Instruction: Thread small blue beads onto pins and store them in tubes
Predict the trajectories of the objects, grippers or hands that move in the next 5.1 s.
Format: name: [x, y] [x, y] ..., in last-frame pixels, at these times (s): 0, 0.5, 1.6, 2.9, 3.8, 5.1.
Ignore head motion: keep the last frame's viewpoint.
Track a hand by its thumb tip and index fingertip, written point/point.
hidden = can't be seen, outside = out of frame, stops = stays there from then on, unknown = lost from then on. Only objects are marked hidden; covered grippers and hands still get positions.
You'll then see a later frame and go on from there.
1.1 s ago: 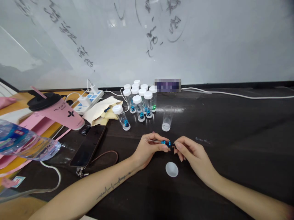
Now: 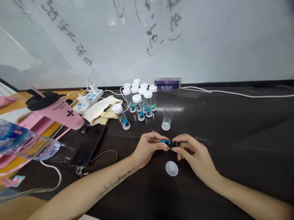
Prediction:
right hand: [173, 147]/[174, 143] [176, 142]/[174, 146] [175, 143]/[172, 140] [174, 145]/[173, 147] [174, 145]/[173, 144] [170, 151]/[166, 149]

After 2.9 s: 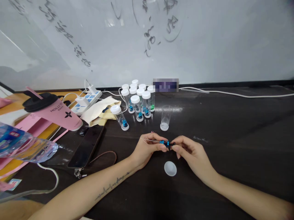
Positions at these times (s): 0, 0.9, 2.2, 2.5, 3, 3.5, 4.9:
metal pin with blue beads and black end: [166, 143] [165, 141] [164, 144] [168, 151] [168, 150] [164, 143] [165, 142]
left hand: [168, 148]/[165, 141] [167, 146]/[164, 139] [164, 147]/[164, 141] [167, 156]/[167, 148] [168, 155]/[167, 147] [164, 146]/[164, 141] [166, 145]/[164, 140]
right hand: [172, 145]/[172, 147] [172, 145]/[172, 144] [168, 151]/[164, 149] [166, 155]/[166, 158] [166, 154]/[167, 160] [169, 149]/[171, 158] [171, 146]/[170, 142]

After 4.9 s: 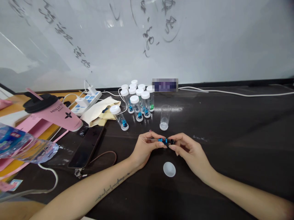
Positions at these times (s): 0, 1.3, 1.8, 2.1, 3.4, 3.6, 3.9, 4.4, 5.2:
right hand: [171, 145]/[170, 142] [172, 144]/[172, 148] [170, 145]/[171, 147] [170, 145]/[171, 148] [171, 145]/[173, 151] [170, 146]/[171, 145] stops

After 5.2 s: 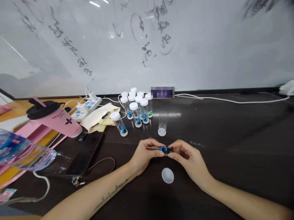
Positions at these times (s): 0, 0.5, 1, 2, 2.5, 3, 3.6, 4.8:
right hand: [168, 152]/[169, 151] [170, 152]/[167, 146] [171, 150]/[166, 144] [171, 151]/[168, 147] [171, 150]/[168, 147] [169, 153]/[169, 148] [170, 152]/[169, 148] [169, 154]/[170, 151]

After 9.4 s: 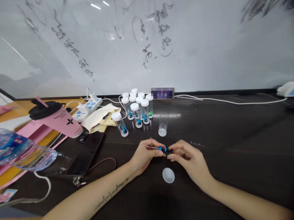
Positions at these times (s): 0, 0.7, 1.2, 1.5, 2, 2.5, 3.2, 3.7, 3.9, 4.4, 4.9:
right hand: [169, 154]/[170, 151] [170, 151]/[172, 153] [169, 155]/[173, 152] [169, 153]/[173, 151] [171, 152]/[176, 152] [171, 151]/[175, 154] [169, 153]/[173, 152] [170, 150]/[173, 157] [172, 149]/[175, 160] [172, 147]/[173, 161] [171, 150]/[170, 143]

